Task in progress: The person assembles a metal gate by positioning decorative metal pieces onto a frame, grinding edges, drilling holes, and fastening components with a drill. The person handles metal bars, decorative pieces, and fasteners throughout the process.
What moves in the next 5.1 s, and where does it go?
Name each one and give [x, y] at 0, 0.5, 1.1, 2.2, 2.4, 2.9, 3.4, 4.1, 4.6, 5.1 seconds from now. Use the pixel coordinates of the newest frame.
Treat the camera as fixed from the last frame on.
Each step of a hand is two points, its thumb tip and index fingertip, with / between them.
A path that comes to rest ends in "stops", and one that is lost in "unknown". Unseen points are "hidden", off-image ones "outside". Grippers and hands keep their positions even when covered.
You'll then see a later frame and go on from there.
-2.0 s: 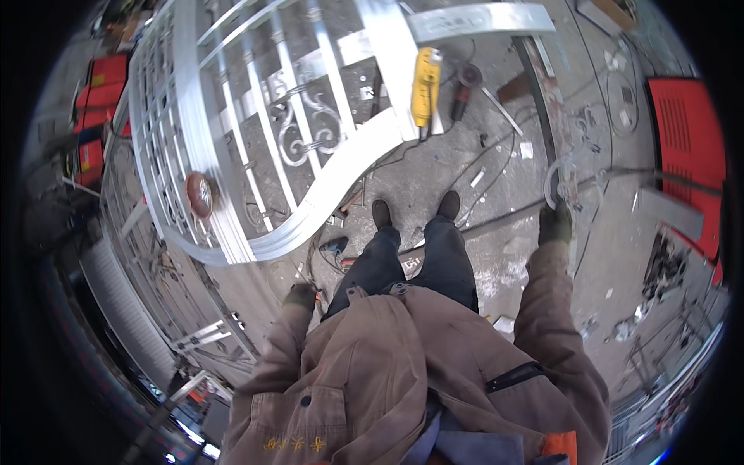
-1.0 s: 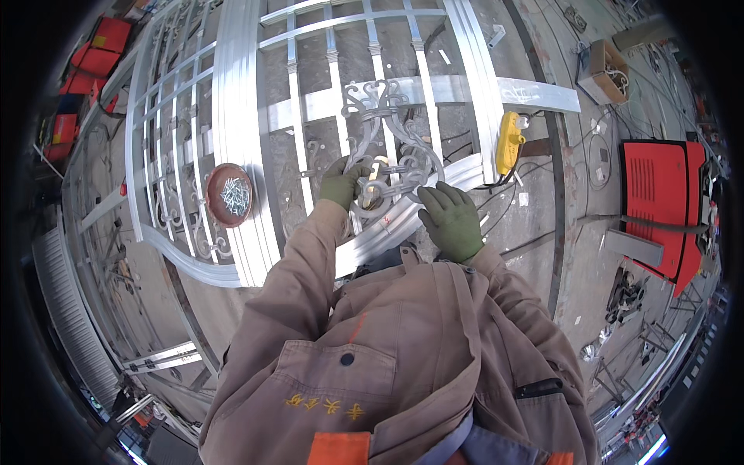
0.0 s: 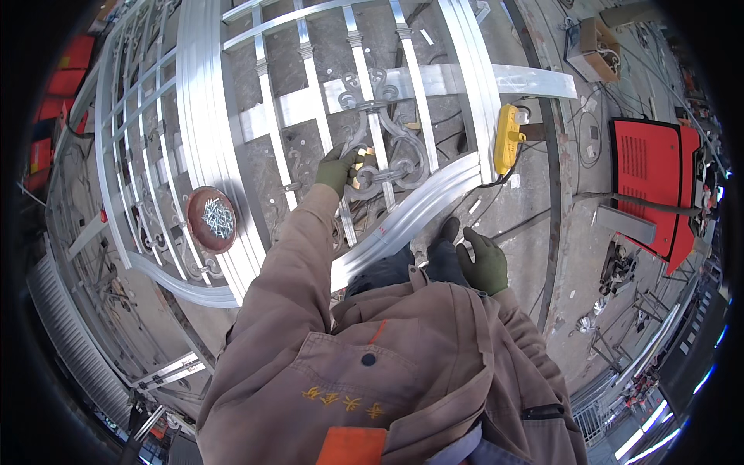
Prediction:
gray scrollwork metal ornament: [381, 137] [428, 122] [435, 113] [423, 113] stops
left hand: [357, 152]/[354, 145] [407, 130]/[408, 127] [414, 125]/[414, 123] [399, 121]/[400, 120] [398, 118]/[383, 112] [390, 130]/[376, 122] [389, 135]/[378, 118] [388, 137]/[380, 123] [379, 140]/[374, 131] [305, 215]/[302, 214]
right hand: [460, 246]/[466, 232] [483, 206]/[488, 190] [495, 182]/[494, 165] [464, 162]/[464, 145] [449, 153]/[453, 142] [449, 156]/[446, 148] [451, 153]/[446, 149] [447, 155]/[445, 151] [449, 153]/[447, 151] [456, 155]/[453, 146]

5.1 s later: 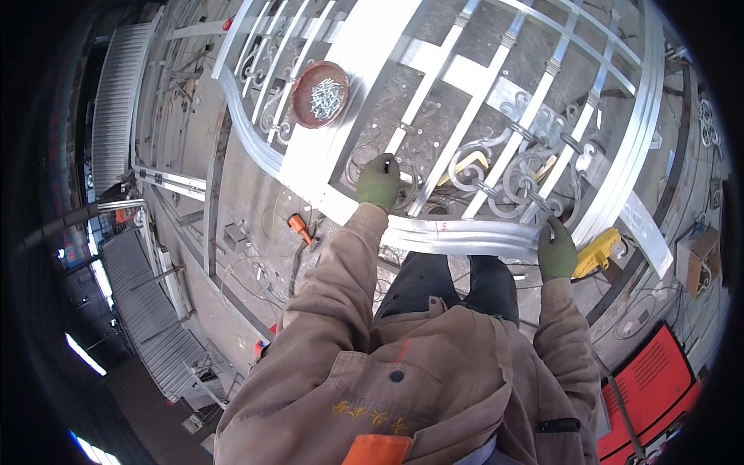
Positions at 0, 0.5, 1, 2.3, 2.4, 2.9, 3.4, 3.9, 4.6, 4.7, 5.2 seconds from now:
red and black angle grinder: hidden hidden hidden hidden hidden [566, 214] [562, 225] [547, 344] [547, 435] [556, 418] [588, 358]
left hand: [394, 160]/[391, 157] [339, 185]/[339, 190] [352, 270]/[345, 273] [449, 238]/[447, 224] [474, 233]/[475, 215] [505, 222]/[502, 187] [504, 226]/[510, 198] [515, 267]/[526, 248] [490, 457]/[488, 429] [503, 443]/[493, 413] [530, 380]/[546, 351]
right hand: [547, 226]/[551, 217] [492, 278]/[501, 271] [496, 310]/[502, 307] [510, 304]/[512, 305] [515, 300]/[516, 301] [546, 223]/[548, 230] [553, 227]/[549, 226] [534, 352]/[531, 340] [553, 448]/[568, 415] [567, 423]/[572, 392] [602, 349]/[595, 333]

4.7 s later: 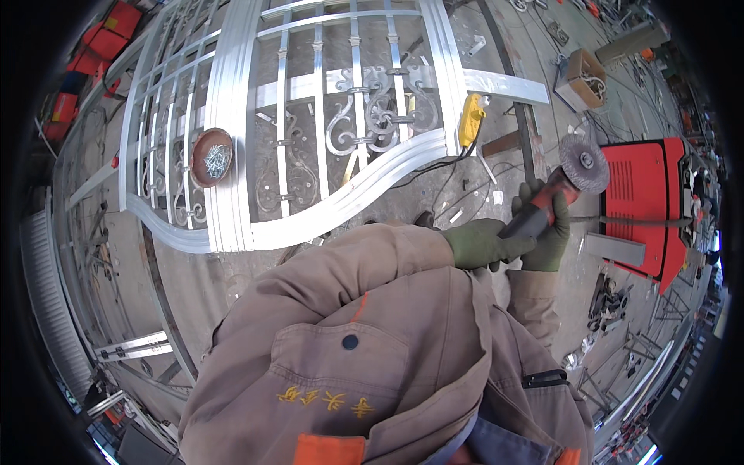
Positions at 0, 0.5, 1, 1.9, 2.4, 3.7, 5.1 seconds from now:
gray scrollwork metal ornament: [401, 98] [401, 98] [401, 98] [401, 98] [397, 98] [385, 126] [388, 134]
red and black angle grinder: [550, 198] [522, 151] [478, 107] [420, 90] [419, 89] [435, 128] [410, 123]
left hand: [535, 249]/[507, 256] [499, 201]/[489, 178] [450, 152]/[439, 134] [385, 97]/[377, 80] [389, 102]/[380, 83] [377, 139]/[366, 114] [375, 144]/[373, 121]
right hand: [564, 193]/[542, 180] [525, 137]/[512, 139] [476, 91]/[472, 101] [403, 89]/[417, 91] [403, 88]/[419, 92] [418, 127]/[429, 129] [393, 126]/[409, 127]

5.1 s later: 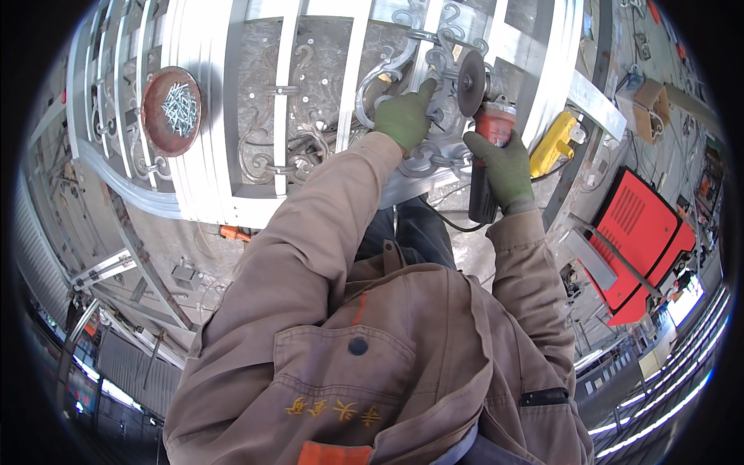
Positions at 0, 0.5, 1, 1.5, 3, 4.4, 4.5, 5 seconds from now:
red and black angle grinder: [492, 137] [493, 134] [492, 137] [495, 125] [496, 119] [496, 115] [496, 116] [490, 132]
right hand: [471, 135]/[485, 134] [472, 132]/[487, 130] [472, 137]/[487, 136] [475, 124]/[488, 124] [475, 120]/[488, 120] [475, 116]/[489, 117] [475, 118]/[488, 118] [469, 131]/[490, 131]

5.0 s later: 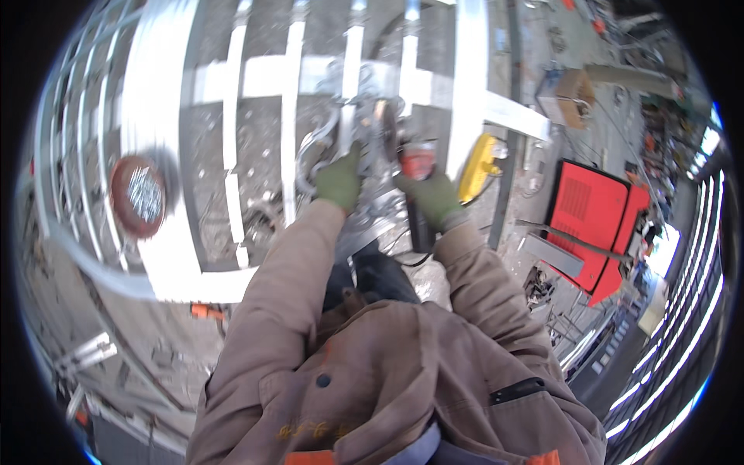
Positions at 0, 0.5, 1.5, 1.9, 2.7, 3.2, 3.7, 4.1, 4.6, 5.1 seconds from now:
gray scrollwork metal ornament: [374, 163] [368, 160] [371, 178] stops
red and black angle grinder: [417, 174] [417, 184] [447, 263] [438, 258] [434, 255] stops
left hand: [355, 176]/[357, 143] [356, 179]/[352, 140] [357, 197]/[329, 170] [363, 194]/[349, 171] stops
right hand: [397, 179]/[418, 173] [397, 187]/[417, 182] [433, 273]/[441, 257] [423, 271]/[433, 254] [420, 266]/[429, 249] stops

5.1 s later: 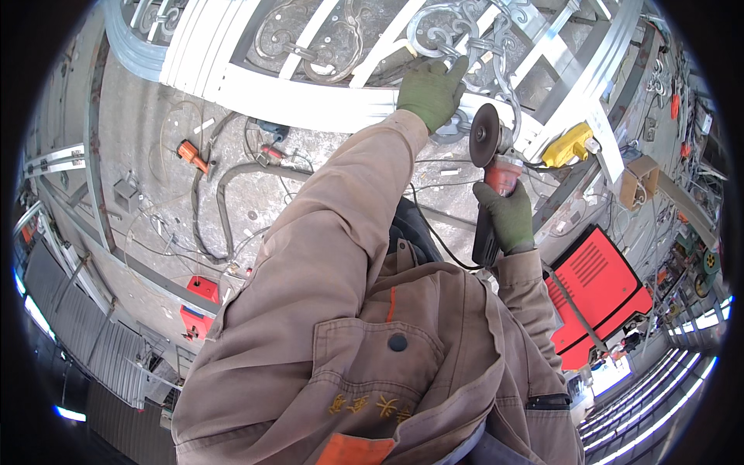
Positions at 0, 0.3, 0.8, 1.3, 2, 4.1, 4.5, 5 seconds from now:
gray scrollwork metal ornament: [479, 80] [478, 81] [479, 81] [479, 80] [479, 80] [494, 98] stops
red and black angle grinder: [500, 185] [500, 184] [499, 187] [499, 181] [498, 182] [544, 256] [526, 266] [502, 267]
left hand: [461, 86]/[460, 62] [462, 86]/[462, 62] [462, 87]/[463, 62] [462, 88]/[464, 61] [462, 89]/[464, 61] [501, 287]/[482, 265] [483, 289]/[475, 270] [446, 282]/[453, 256]
right hand: [479, 185]/[492, 184] [479, 184]/[493, 183] [478, 187]/[492, 188] [479, 181]/[493, 182] [477, 183]/[491, 184] [559, 247]/[547, 235] [534, 251]/[517, 241] [521, 267]/[507, 248]

